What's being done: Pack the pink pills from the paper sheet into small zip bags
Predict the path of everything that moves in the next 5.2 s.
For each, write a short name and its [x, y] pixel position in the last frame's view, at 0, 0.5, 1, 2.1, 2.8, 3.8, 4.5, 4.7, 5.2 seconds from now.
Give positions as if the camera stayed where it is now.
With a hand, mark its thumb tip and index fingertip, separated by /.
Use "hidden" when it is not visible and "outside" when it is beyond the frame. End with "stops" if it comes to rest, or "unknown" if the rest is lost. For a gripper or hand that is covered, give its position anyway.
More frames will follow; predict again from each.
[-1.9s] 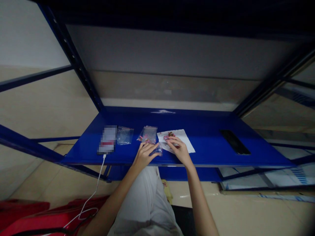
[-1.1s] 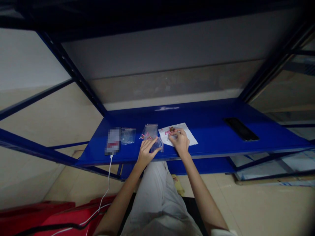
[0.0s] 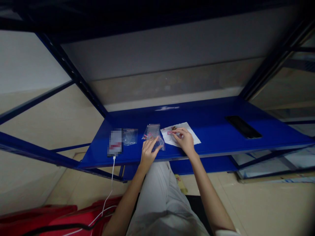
right hand: [173, 134]/[171, 132] [169, 134]/[168, 134] [162, 143]/[161, 142] [175, 133]/[176, 132] [163, 140]/[163, 139] [171, 133]/[170, 132] [173, 131]/[175, 131] [164, 140]/[163, 139] [170, 133]/[171, 132]

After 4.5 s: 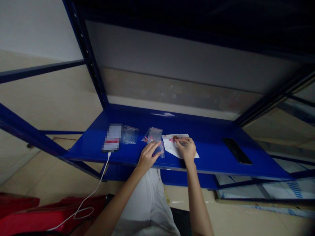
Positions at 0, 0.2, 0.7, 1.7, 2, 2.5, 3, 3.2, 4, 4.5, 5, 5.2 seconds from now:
left hand: [161, 153]/[161, 142] [161, 152]/[161, 142] [161, 152]/[161, 142] [161, 153]/[161, 143] [161, 153]/[163, 143] [160, 151]/[158, 140] [156, 146]/[155, 137] [158, 147]/[156, 138] [157, 146]/[155, 150] [157, 147]/[158, 146] [157, 145]/[157, 146] [157, 143]/[157, 144]
right hand: [177, 140]/[177, 140] [169, 148]/[167, 147] [175, 142]/[174, 141] [171, 148]/[171, 146] [165, 151]/[165, 149] [162, 151]/[160, 145] [163, 151]/[166, 141] [166, 150]/[168, 141] [163, 149]/[162, 145] [162, 152]/[161, 148] [167, 147]/[162, 147] [167, 145]/[162, 146]

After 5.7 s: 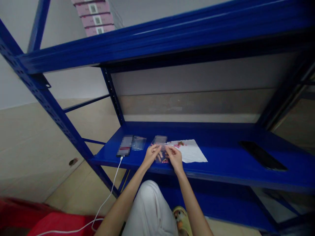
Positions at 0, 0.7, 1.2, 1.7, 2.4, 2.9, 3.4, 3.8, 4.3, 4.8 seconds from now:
small clear zip bag: [162, 155] [161, 157] [161, 159] [161, 160] [158, 161] [159, 160] [157, 161] [159, 160] [162, 160] [158, 157]
left hand: [162, 147]/[163, 148] [158, 148]/[161, 150] [160, 149]/[162, 151] [158, 149]/[161, 153] [156, 149]/[159, 153] [157, 150]/[157, 155] [158, 152]/[159, 154] [157, 150]/[159, 151] [158, 152]/[160, 151] [154, 148]/[156, 150]
right hand: [165, 148]/[164, 148] [162, 149]/[161, 150] [161, 150]/[161, 151] [163, 150]/[161, 152] [161, 150]/[163, 155] [161, 150]/[162, 154] [160, 152]/[162, 156] [161, 151]/[163, 153] [160, 150]/[164, 152] [158, 154]/[159, 150]

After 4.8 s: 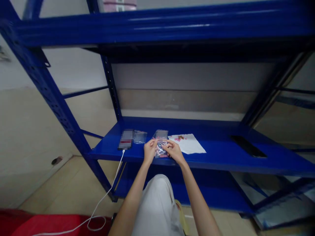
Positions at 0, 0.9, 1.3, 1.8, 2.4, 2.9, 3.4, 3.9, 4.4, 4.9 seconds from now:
small clear zip bag: [161, 149] [171, 146] [162, 134] stops
small clear zip bag: [140, 137] [142, 135] [143, 137] [145, 136] [162, 141] [160, 141] [159, 146] [161, 148] stops
left hand: [159, 140]/[159, 142] [149, 141]/[149, 137] [149, 140]/[146, 136] [147, 139]/[148, 137] [157, 135]/[161, 139] [155, 137]/[154, 133] [162, 141]/[160, 146] [161, 143]/[160, 147] [163, 142]/[161, 148] [163, 141]/[163, 149]
right hand: [163, 145]/[163, 142] [170, 140]/[167, 141] [165, 127]/[165, 129] [168, 132]/[169, 128] [167, 140]/[165, 141] [167, 141]/[165, 141] [164, 146]/[163, 146] [163, 146]/[161, 146] [164, 145]/[163, 146] [164, 146]/[163, 148]

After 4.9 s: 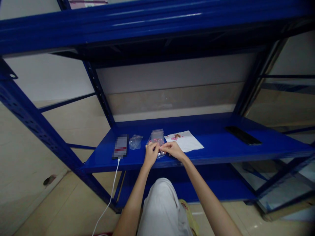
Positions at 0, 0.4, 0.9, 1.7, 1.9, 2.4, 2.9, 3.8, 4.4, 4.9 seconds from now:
small clear zip bag: [160, 150] [160, 148] [161, 150] [160, 149] [160, 149] [159, 149] [159, 145] [160, 142] [163, 148] [161, 146]
left hand: [159, 143]/[160, 151] [160, 144]/[162, 147] [161, 146]/[162, 149] [158, 145]/[160, 148] [159, 146]/[161, 149] [159, 146]/[160, 149] [160, 145]/[160, 139] [162, 146]/[157, 135] [164, 153]/[164, 141] [167, 152]/[162, 141]
right hand: [160, 148]/[160, 150] [161, 146]/[161, 146] [163, 147]/[162, 150] [162, 147]/[163, 144] [162, 148]/[159, 148] [162, 148]/[157, 149] [162, 144]/[160, 140] [163, 144]/[162, 137] [160, 150]/[159, 146] [178, 138]/[177, 137]

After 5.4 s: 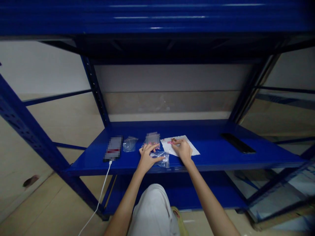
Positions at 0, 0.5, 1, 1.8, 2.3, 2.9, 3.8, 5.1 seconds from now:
small clear zip bag: [162, 159] [163, 160] [163, 159] [150, 148] [142, 143] [145, 137] [156, 146] [163, 147]
left hand: [164, 157]/[160, 145] [170, 169]/[167, 153] [169, 168]/[166, 152] [153, 150]/[147, 140] [142, 147]/[144, 145] [144, 142]/[146, 140] [156, 144]/[148, 133] [161, 149]/[163, 146]
right hand: [173, 144]/[174, 144] [174, 144]/[174, 143] [173, 143]/[173, 143] [174, 141]/[173, 142] [174, 141]/[174, 142] [174, 141]/[173, 142] [173, 142]/[173, 142] [166, 147]/[166, 148]

